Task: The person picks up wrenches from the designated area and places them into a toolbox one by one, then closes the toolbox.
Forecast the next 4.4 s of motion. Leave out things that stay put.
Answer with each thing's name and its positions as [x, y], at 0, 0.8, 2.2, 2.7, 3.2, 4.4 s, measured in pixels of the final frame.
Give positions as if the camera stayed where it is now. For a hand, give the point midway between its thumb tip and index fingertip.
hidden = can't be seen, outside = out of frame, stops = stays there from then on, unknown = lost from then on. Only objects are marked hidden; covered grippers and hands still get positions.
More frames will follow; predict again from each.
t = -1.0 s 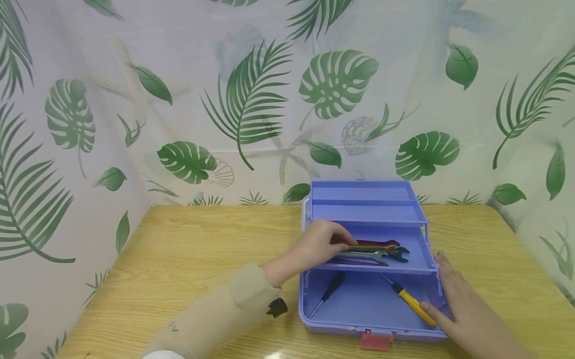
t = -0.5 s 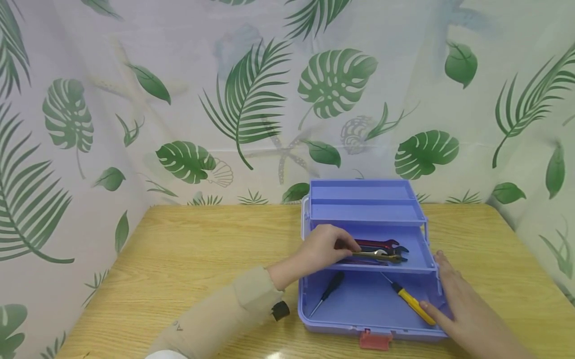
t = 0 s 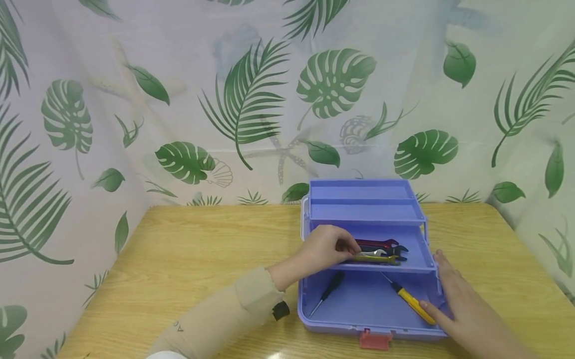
left hand: [359, 246] [355, 246] [306, 244] [278, 247] [256, 256] [256, 279]

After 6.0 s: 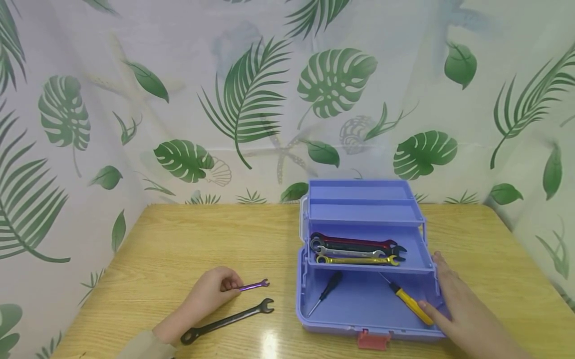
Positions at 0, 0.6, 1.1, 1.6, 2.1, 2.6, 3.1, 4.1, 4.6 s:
small purple wrench: [241, 288] [241, 288] [243, 280] [252, 272] [266, 260] [288, 255] [307, 248] [352, 241] [360, 243]
left hand: [253, 282] [253, 281] [255, 273] [265, 264] [277, 253] [297, 248] [315, 241] [351, 237] [357, 237]

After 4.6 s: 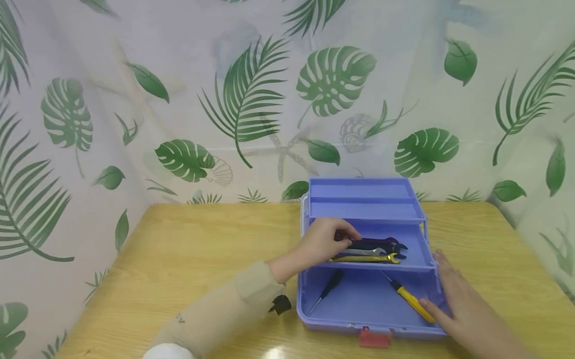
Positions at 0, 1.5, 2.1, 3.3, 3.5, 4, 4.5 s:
left hand: [358, 235] [348, 232] [332, 238] [284, 257] [279, 262] [269, 271] [264, 282]

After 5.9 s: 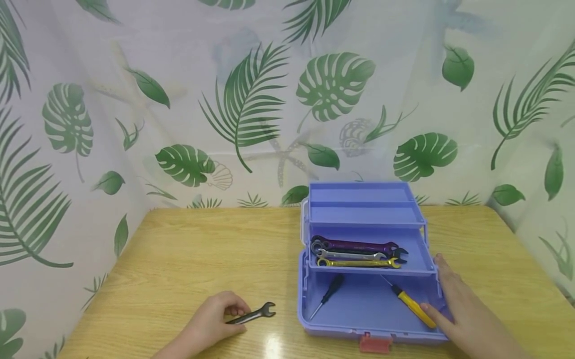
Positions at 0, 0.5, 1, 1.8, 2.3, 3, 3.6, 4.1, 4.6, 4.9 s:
large black wrench: [232, 322] [232, 322] [232, 319] [231, 311] [242, 285] [276, 253] [306, 246] [333, 247] [354, 248] [363, 248]
left hand: [260, 312] [258, 310] [259, 310] [258, 300] [264, 276] [293, 246] [323, 240] [346, 241] [367, 242] [376, 243]

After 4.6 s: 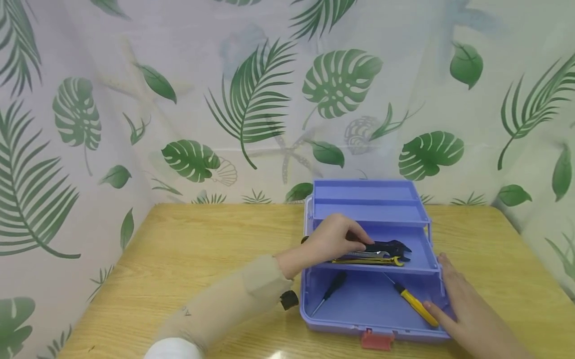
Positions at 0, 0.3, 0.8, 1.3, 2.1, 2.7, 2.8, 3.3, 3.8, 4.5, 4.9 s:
large black wrench: [358, 245] [366, 246] [371, 249] [369, 252] stops
left hand: [371, 240] [380, 241] [381, 244] [378, 244] [373, 242] [368, 230] [364, 226] [343, 207] [315, 195] [306, 205] [310, 209]

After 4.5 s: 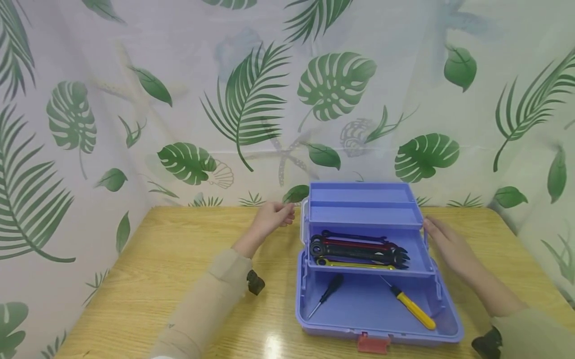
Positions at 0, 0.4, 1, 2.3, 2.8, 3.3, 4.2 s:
purple toolbox with white lid: [370, 263] [370, 263] [370, 263] [373, 263] [374, 260] [376, 260] [381, 276]
left hand: [303, 207] [307, 211] [318, 212] [317, 205] [315, 204] [316, 212] [314, 238]
right hand: [424, 215] [417, 213] [413, 210] [422, 211] [429, 211] [438, 214] [446, 245]

